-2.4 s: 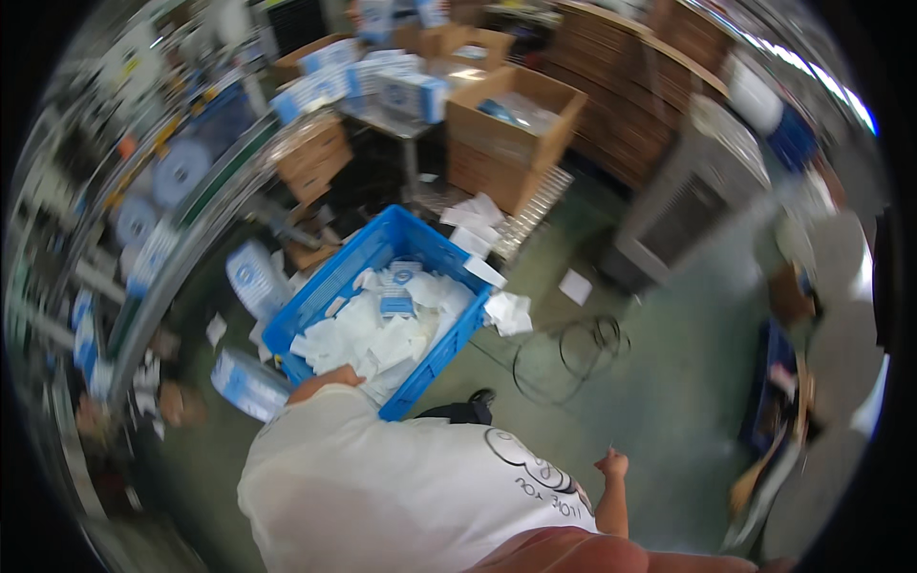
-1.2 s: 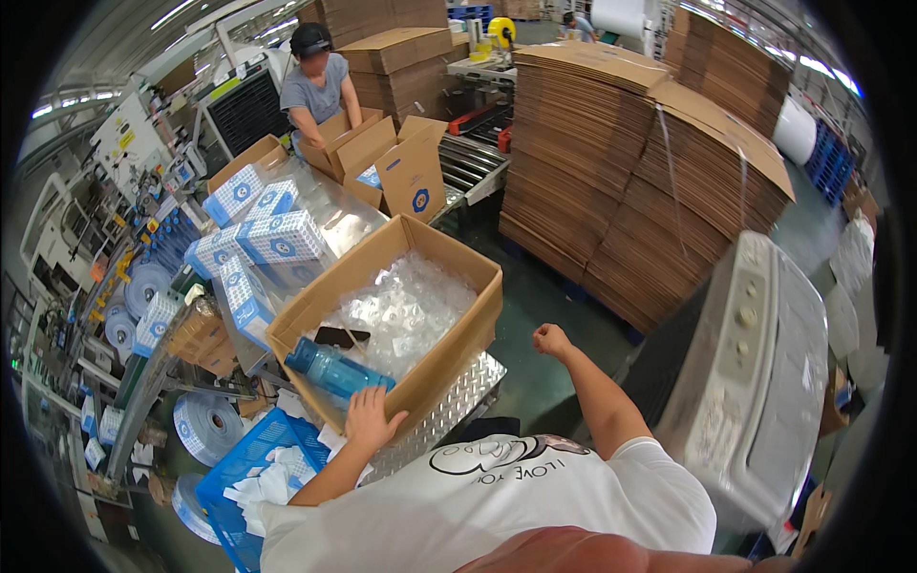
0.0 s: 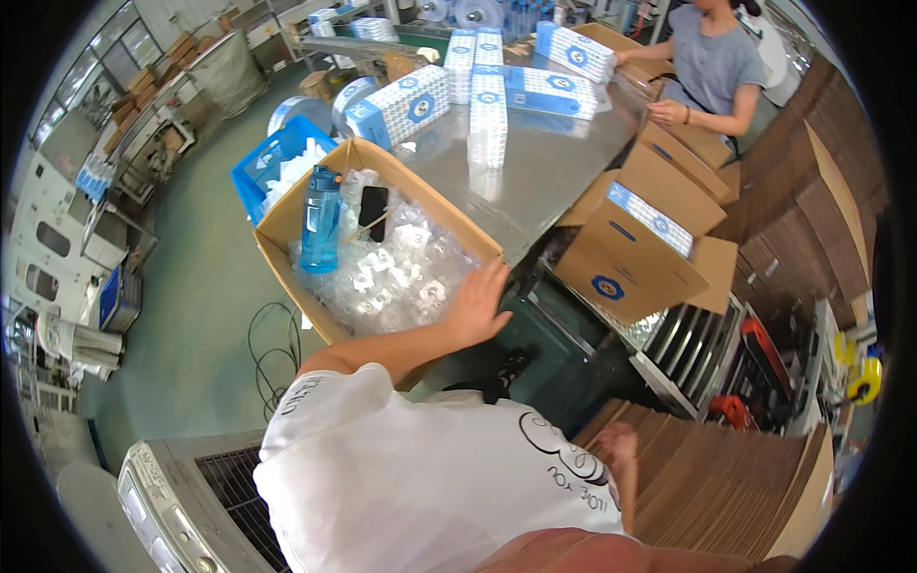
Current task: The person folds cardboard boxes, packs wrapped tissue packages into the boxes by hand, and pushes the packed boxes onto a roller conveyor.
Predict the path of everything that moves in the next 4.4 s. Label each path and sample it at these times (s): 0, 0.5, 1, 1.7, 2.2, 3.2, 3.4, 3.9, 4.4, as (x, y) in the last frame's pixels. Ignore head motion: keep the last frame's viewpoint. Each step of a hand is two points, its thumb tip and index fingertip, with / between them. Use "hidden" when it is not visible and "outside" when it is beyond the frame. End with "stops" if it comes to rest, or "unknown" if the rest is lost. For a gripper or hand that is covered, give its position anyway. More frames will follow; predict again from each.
brown cardboard box: (645, 251) (650, 239) (647, 240) (637, 247) (645, 244) (648, 227) stops
blue and white tissue pack: hidden (654, 229) (648, 224) (634, 238) stops
blue and white tissue pack: (651, 219) (651, 219) (651, 219) (668, 194) (637, 235) hidden hidden hidden hidden
blue and white tissue pack: (487, 117) (487, 117) (487, 117) (487, 117) (487, 117) (487, 117) (490, 112) (557, 150) (557, 150)
clear plastic hooks: hidden hidden hidden hidden hidden hidden hidden (423, 285) (421, 308)
left hand: (510, 311)/(504, 262) (622, 254)/(646, 219) (613, 246)/(616, 241) (620, 244)/(621, 242) (637, 256)/(618, 253) (395, 252)/(373, 246) (437, 302)/(400, 296) (450, 319)/(413, 306) (428, 294)/(409, 297)
right hand: (619, 426)/(611, 427) (732, 272)/(735, 269) (640, 268)/(628, 226) (696, 238)/(712, 193) (638, 249)/(635, 214) (482, 191)/(468, 186) (462, 145)/(453, 129) (430, 251)/(405, 248) (439, 315)/(414, 309)

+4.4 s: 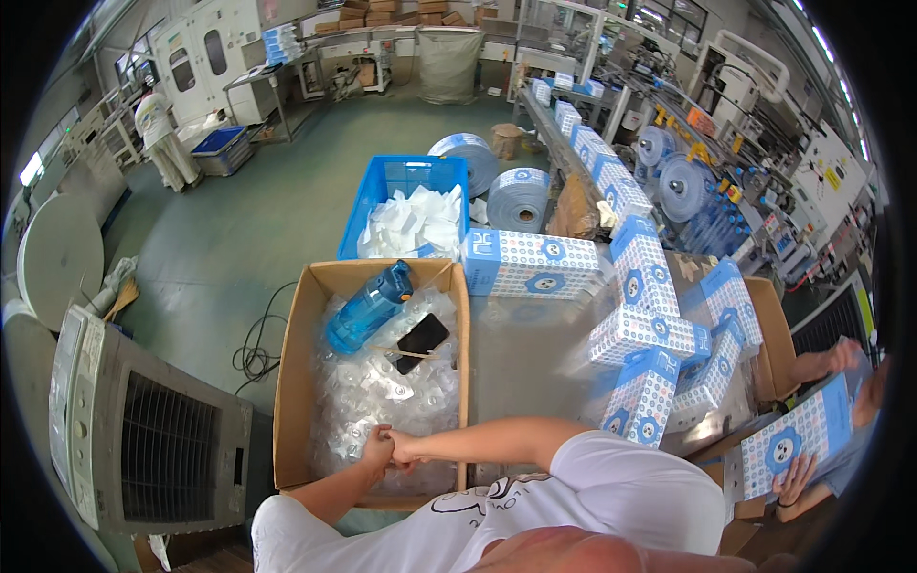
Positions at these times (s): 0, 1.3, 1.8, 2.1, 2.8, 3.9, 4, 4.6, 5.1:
blue and white tissue pack: (640, 401) (640, 401) (640, 401) (640, 401) (632, 454) (696, 454) (737, 462) outside (677, 544)
blue and white tissue pack: (648, 338) (648, 338) (648, 338) (648, 338) (648, 338) (656, 410) (662, 413) (721, 476) (601, 528)
clear plastic hooks: (387, 447) (656, 482) (642, 554) (629, 557) hidden hidden hidden hidden hidden
left hand: (401, 444)/(390, 427) (511, 370)/(494, 346) (477, 355)/(501, 338) (476, 362)/(493, 344) (572, 393)/(566, 372) (644, 422)/(663, 435) (663, 420)/(684, 418) (736, 448)/(742, 452) (581, 555)/(619, 549)
right hand: (392, 469)/(383, 440) (682, 480)/(654, 475) (639, 567)/(660, 551) (635, 559)/(648, 547) (645, 459)/(669, 445) (716, 442)/(758, 423) (749, 470)/(798, 449) unknown

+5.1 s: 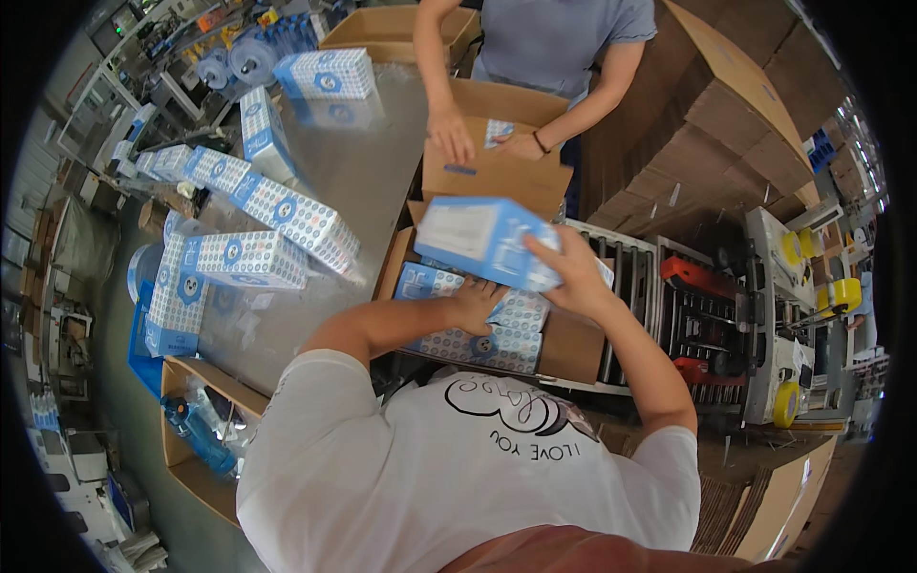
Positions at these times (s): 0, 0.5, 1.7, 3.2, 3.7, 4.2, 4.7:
brown cardboard box: (487, 308) (487, 297) (530, 294) (668, 289) (718, 293) (719, 324) (719, 324)
brown cardboard box: hidden hidden hidden (776, 516) (776, 516) (764, 540) (769, 540)
blue and white tissue pack: (487, 241) (493, 262) hidden hidden hidden hidden hidden
blue and white tissue pack: (466, 298) (486, 301) hidden hidden hidden hidden hidden
left hand: (486, 330)/(505, 285) (439, 277)/(442, 244) (468, 259)/(464, 251) (588, 286)/(562, 258) (655, 293)/(637, 268) (392, 235)/(399, 205) (373, 235)/(373, 211)
right hand: (541, 279)/(528, 237) (559, 299)/(576, 286) (554, 353)/(574, 294) (630, 291)/(647, 272) (678, 297)/(694, 286) (758, 510)/(770, 504) (748, 515)/(757, 516)

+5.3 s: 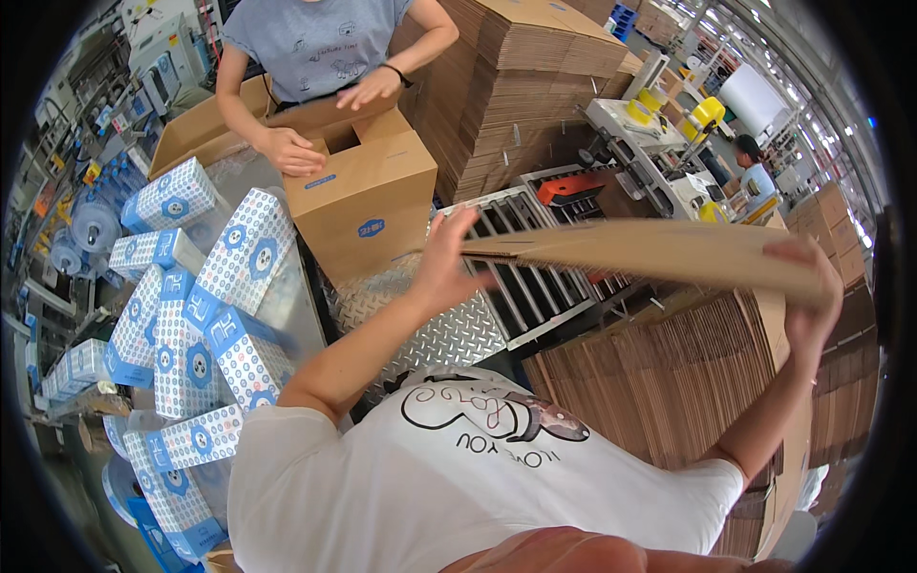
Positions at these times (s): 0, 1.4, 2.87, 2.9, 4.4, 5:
brown cardboard box: (645, 255) (431, 266) (466, 266) (470, 264) (430, 285) (430, 285)
blue and white tissue pack: (255, 361) (255, 361) (255, 361) (255, 361) (263, 329) (296, 320)
blue and white tissue pack: (246, 255) (246, 255) (246, 255) (246, 255) (179, 315) (228, 311)
left hand: (488, 275)/(472, 216) (434, 268)/(414, 257) (382, 269)/(366, 271) (391, 274)/(367, 267) (230, 353)/(198, 333) (242, 310)/(215, 300)
right hand: (769, 266)/(768, 249) (531, 314)/(502, 292) (455, 352)/(429, 342) (457, 344)/(430, 330) (240, 277)/(234, 247) (282, 298)/(275, 242)

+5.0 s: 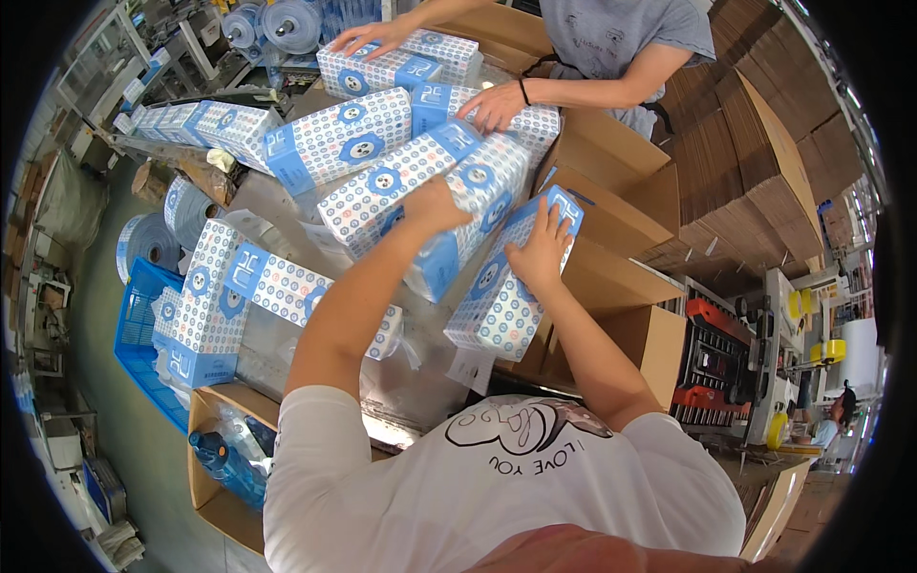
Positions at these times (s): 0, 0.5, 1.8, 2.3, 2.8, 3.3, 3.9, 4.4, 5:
blue and white tissue pack: (516, 272) (523, 271) (600, 329) hidden hidden hidden hidden hidden hidden
blue and white tissue pack: (466, 215) (442, 190) (617, 381) hidden hidden hidden hidden hidden hidden
blue and white tissue pack: hidden hidden hidden (346, 221) (393, 260) (414, 269) (360, 150) (638, 349) (569, 373)
blue and white tissue pack: hidden hidden (456, 198) (456, 198) (467, 186) (485, 181) (514, 181) (789, 321) (565, 309)
left hand: (465, 220)/(437, 187) (381, 176)/(410, 171) (553, 389)/(566, 365) (574, 327)/(572, 315) (452, 304)/(408, 260) (440, 296)/(465, 250) (267, 165)/(303, 134) (629, 345)/(659, 304) (580, 397)/(582, 359)
right hand: (510, 242)/(547, 196) (512, 245)/(545, 198) (627, 344)/(628, 307) (556, 344)/(542, 313) (463, 209)/(435, 163) (470, 156)/(495, 124) (548, 159)/(566, 130) (783, 319)/(799, 303) (569, 321)/(551, 293)

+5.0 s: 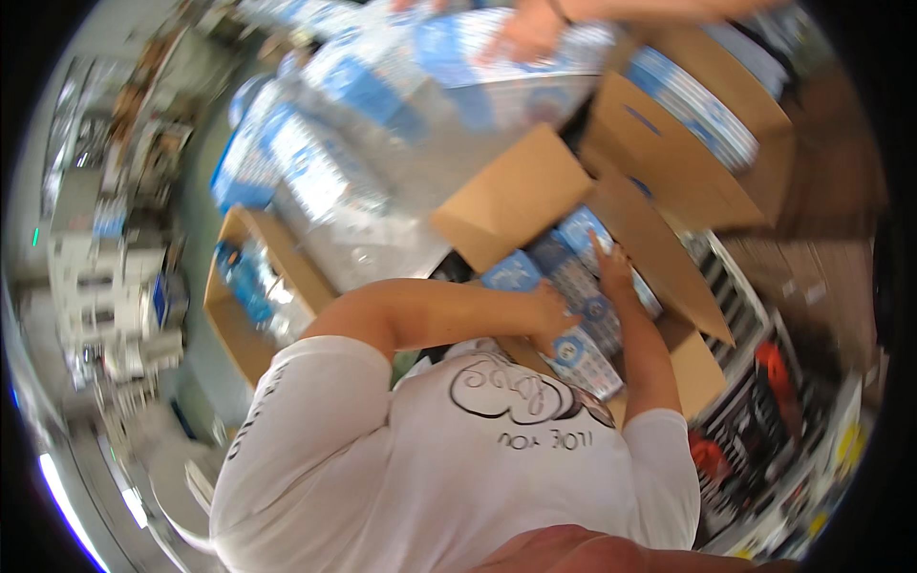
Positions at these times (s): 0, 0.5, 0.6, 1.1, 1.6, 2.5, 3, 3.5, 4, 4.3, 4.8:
blue and white tissue pack: (609, 258) hidden hidden hidden (576, 265) (576, 265) (576, 265) (576, 265) hidden hidden hidden
blue and white tissue pack: hidden hidden hidden hidden hidden (378, 118) (376, 115) (394, 96) (578, 274) (580, 295) (604, 303)
blue and white tissue pack: hidden hidden hidden hidden hidden (424, 60) (464, 25) (610, 24) (848, 332) (623, 261) (640, 267)
clear plastic hook: hidden hidden (333, 217) (338, 209) (399, 189) hidden hidden hidden hidden hidden hidden
clear plastic hook: hidden (350, 262) (354, 258) (373, 243) (599, 242) (616, 254) hidden hidden hidden hidden hidden
left hand: (548, 356)/(580, 317) (325, 235)/(308, 215) (328, 215)/(307, 193) (333, 214)/(338, 211) (376, 216)/(424, 202) (388, 235)/(384, 221) (373, 135)/(384, 114) (371, 93)/(362, 46) (584, 296)/(629, 269) (558, 299)/(599, 276) (550, 273)/(570, 222)
right hand: (609, 274)/(596, 232) (379, 293)/(365, 269) (370, 291)/(343, 264) (382, 255)/(376, 251) (599, 245)/(603, 233) (619, 247)/(621, 243) (456, 53)/(485, 14) (648, 35)/(671, 8) unknown

